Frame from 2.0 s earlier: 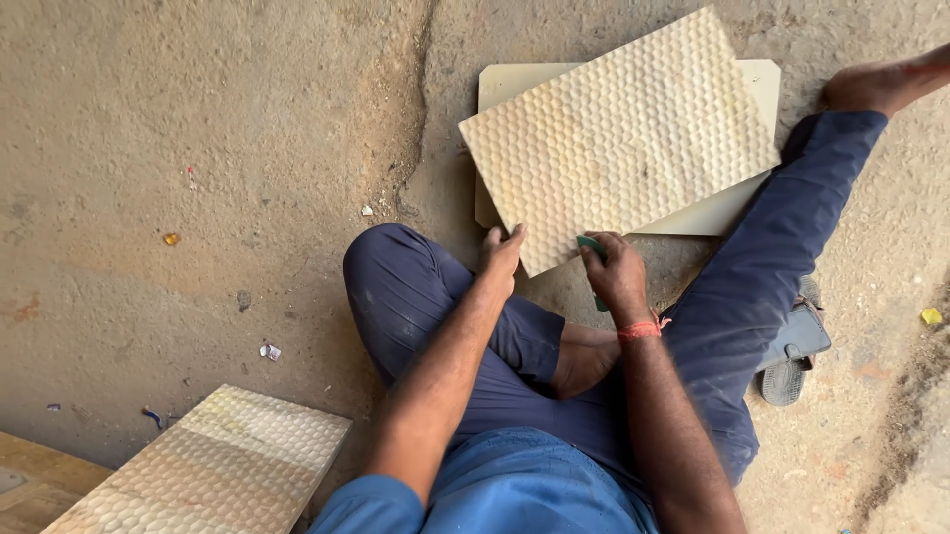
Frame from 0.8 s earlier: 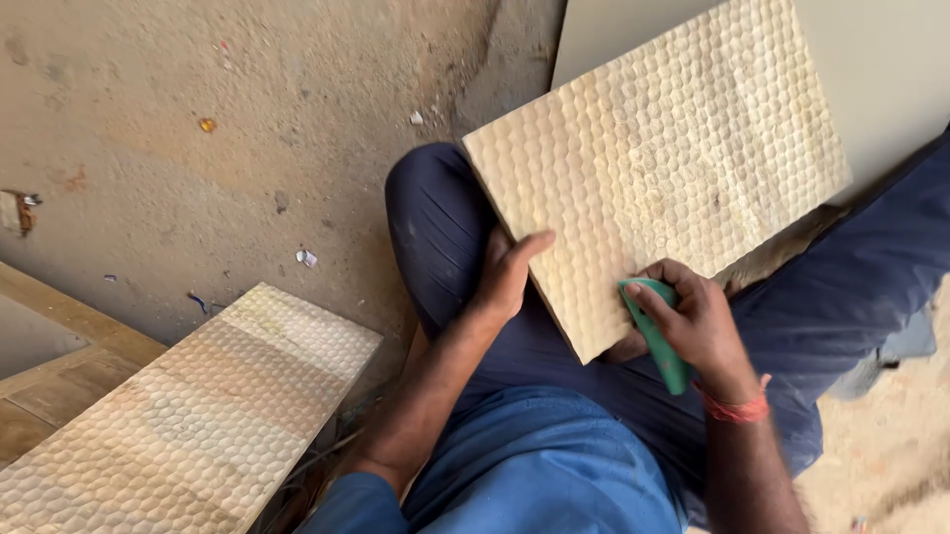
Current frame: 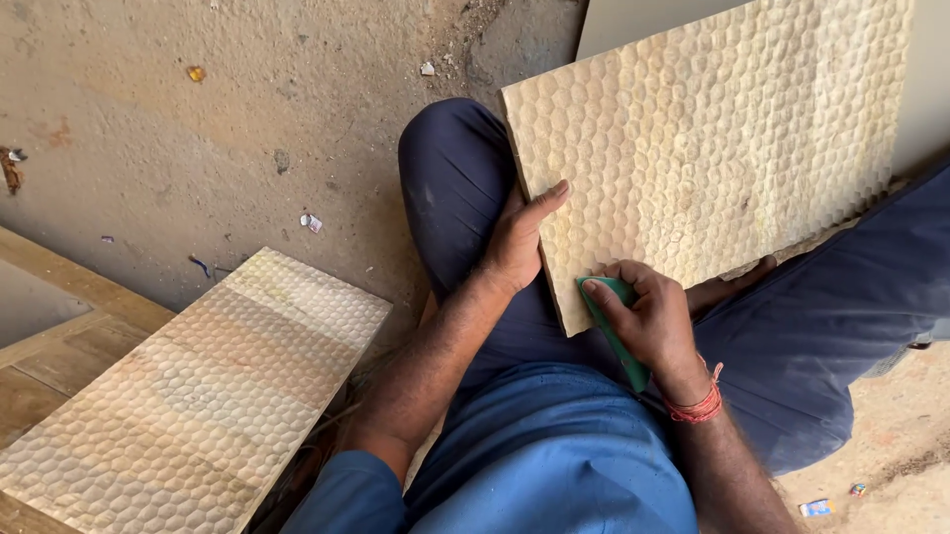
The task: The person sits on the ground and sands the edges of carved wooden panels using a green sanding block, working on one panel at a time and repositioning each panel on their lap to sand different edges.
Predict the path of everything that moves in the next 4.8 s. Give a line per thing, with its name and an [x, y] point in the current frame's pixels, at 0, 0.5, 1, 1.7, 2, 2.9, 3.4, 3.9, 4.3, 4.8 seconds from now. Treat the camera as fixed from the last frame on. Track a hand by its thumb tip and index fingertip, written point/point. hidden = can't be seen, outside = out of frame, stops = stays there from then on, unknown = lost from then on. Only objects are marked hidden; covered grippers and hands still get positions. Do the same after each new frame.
green sanding block: [615, 326] [611, 313] [609, 314] [607, 324] [607, 322] [609, 306] [610, 313] [609, 326] [610, 314] [609, 312]
left hand: [559, 188]/[561, 156] [552, 172]/[555, 144] [556, 169]/[555, 140] stops
right hand: [589, 287]/[599, 285] [579, 272]/[595, 268] stops

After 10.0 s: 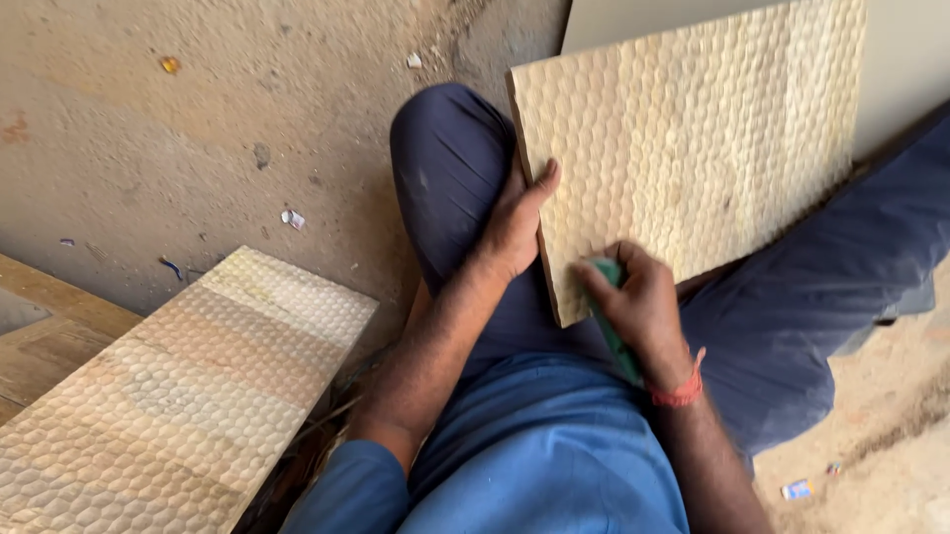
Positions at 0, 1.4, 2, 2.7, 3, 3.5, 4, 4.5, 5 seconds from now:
green sanding block: [609, 316] [603, 298] [603, 298] [606, 303] [608, 291] [608, 304] [604, 308] [604, 301] [602, 298]
right hand: [577, 270]/[591, 271] [577, 253]/[593, 255] [574, 254]/[592, 255] [574, 255]/[590, 256] [571, 252]/[589, 248] [571, 257]/[594, 254] [572, 263]/[592, 263] [573, 257]/[593, 256] [574, 252]/[593, 256]

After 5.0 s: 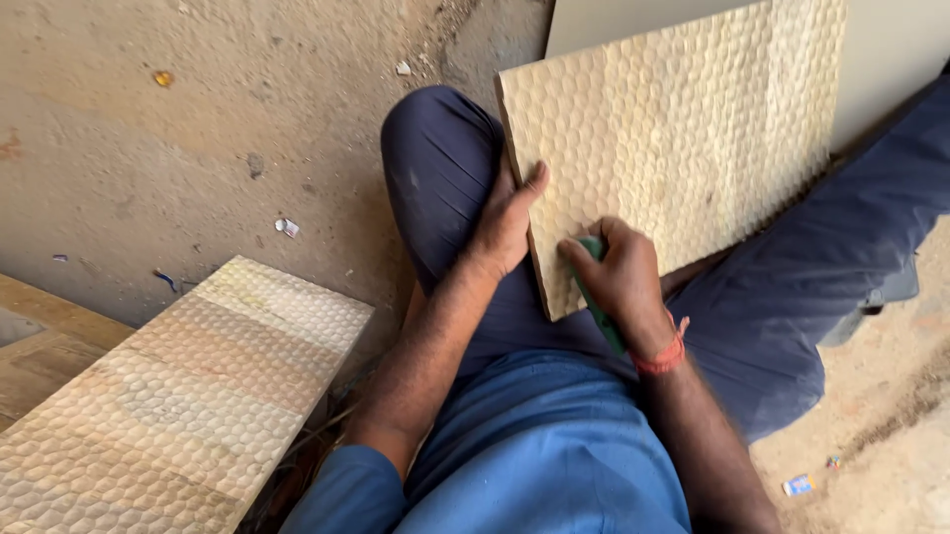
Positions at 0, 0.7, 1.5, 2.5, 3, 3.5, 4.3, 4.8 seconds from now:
green sanding block: [595, 292] [598, 305] [598, 305] [598, 296] [599, 291] [600, 293] [605, 310] [591, 291]

